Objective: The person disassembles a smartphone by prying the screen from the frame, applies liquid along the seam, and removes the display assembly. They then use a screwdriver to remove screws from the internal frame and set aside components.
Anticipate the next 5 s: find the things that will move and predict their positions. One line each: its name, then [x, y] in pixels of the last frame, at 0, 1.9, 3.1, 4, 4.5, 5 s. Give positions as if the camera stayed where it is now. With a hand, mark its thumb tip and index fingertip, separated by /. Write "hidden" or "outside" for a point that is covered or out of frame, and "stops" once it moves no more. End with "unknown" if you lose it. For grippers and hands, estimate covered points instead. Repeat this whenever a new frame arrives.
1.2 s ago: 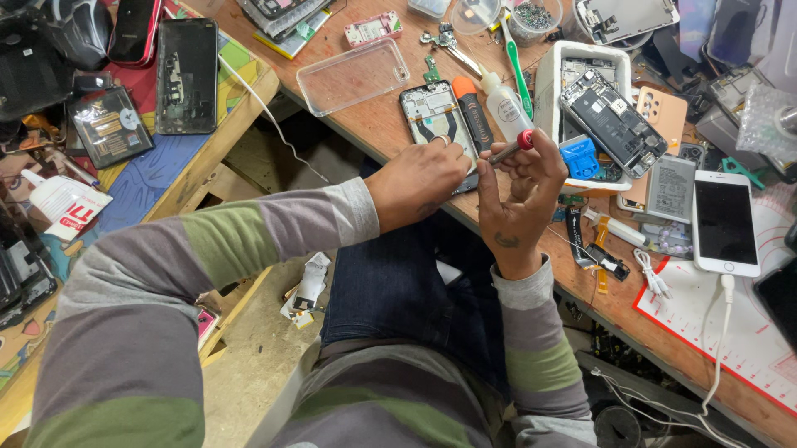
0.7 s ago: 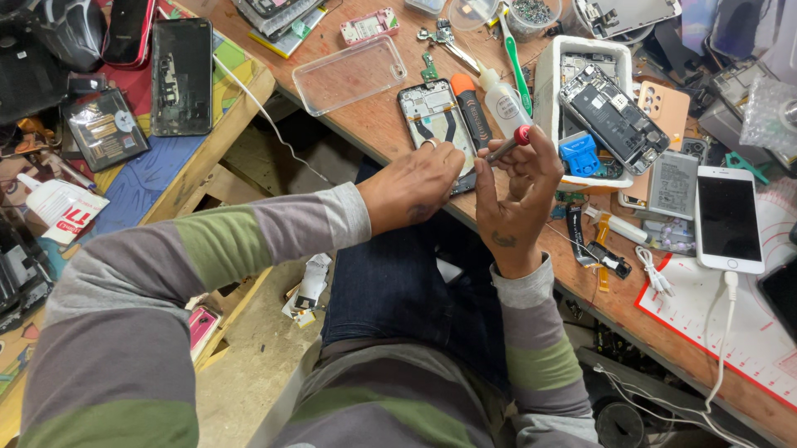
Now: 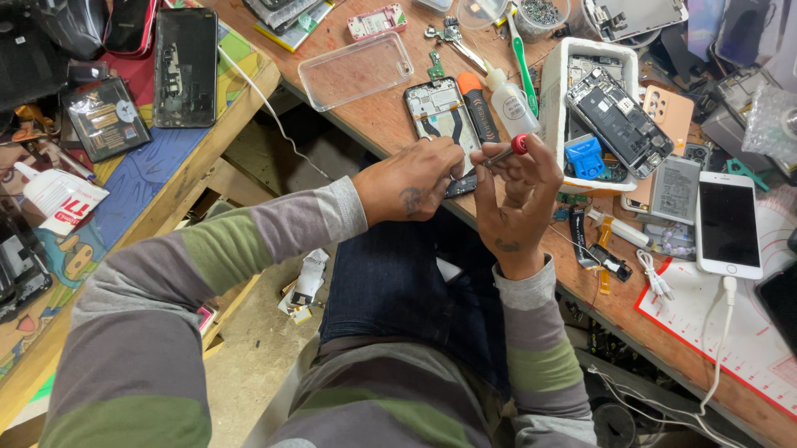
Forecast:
red-capped precision screwdriver: [503, 153] [521, 151] [488, 167] [487, 163] [493, 159] [516, 166]
left hand: [444, 185]/[453, 171] [525, 22]/[521, 14] [449, 203]/[452, 177] [448, 203]/[455, 178] [448, 200]/[454, 176] [452, 196]/[455, 180]
right hand: [477, 168]/[526, 138] [499, 162]/[547, 138] [468, 177]/[518, 150] [467, 184]/[520, 146] [481, 178]/[520, 148] [513, 167]/[549, 150]

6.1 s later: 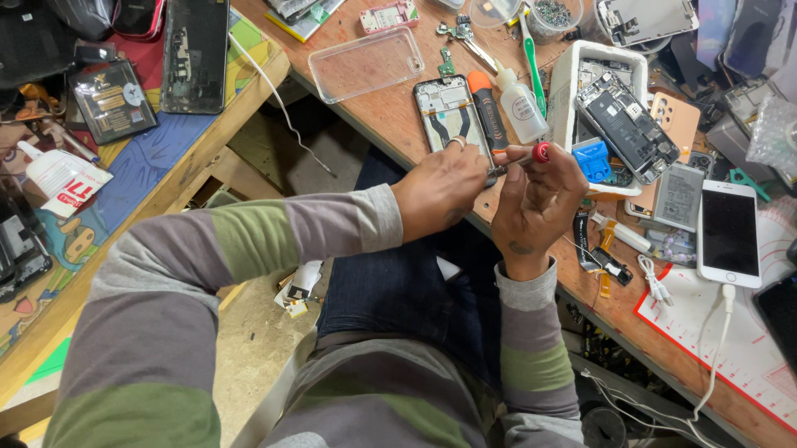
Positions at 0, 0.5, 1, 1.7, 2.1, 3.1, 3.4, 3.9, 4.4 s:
red-capped precision screwdriver: [522, 161] [525, 157] [525, 155] [502, 168] [486, 178] [481, 175] [485, 172] [500, 167] [517, 172]
left hand: [468, 194]/[475, 177] [525, 31]/[517, 34] outside [447, 202]/[446, 178] [449, 200]/[448, 179] [450, 197]/[450, 180] [452, 198]/[452, 180] stops
right hand: [513, 164]/[549, 148] [515, 164]/[551, 147] [508, 166]/[551, 144] [479, 178]/[529, 153] [471, 185]/[518, 159] [469, 184]/[507, 159] [480, 184]/[512, 155] [482, 179]/[524, 151] [494, 178]/[551, 160]

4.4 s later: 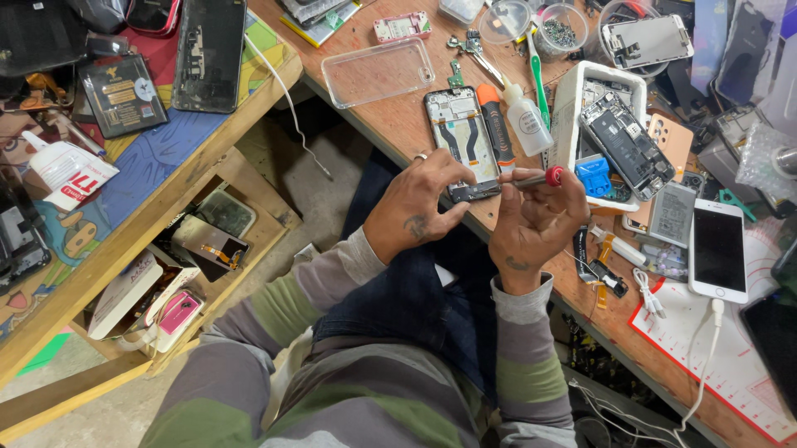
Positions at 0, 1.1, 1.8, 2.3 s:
red-capped precision screwdriver: [530, 182] [560, 182] [525, 176] [507, 181]
left hand: [466, 208]/[466, 186] [558, 30]/[548, 26] [460, 219]/[456, 182] [464, 215]/[458, 188]
right hand: [507, 186]/[565, 171] [534, 184]/[598, 170] [505, 189]/[563, 164] [487, 193]/[533, 170]

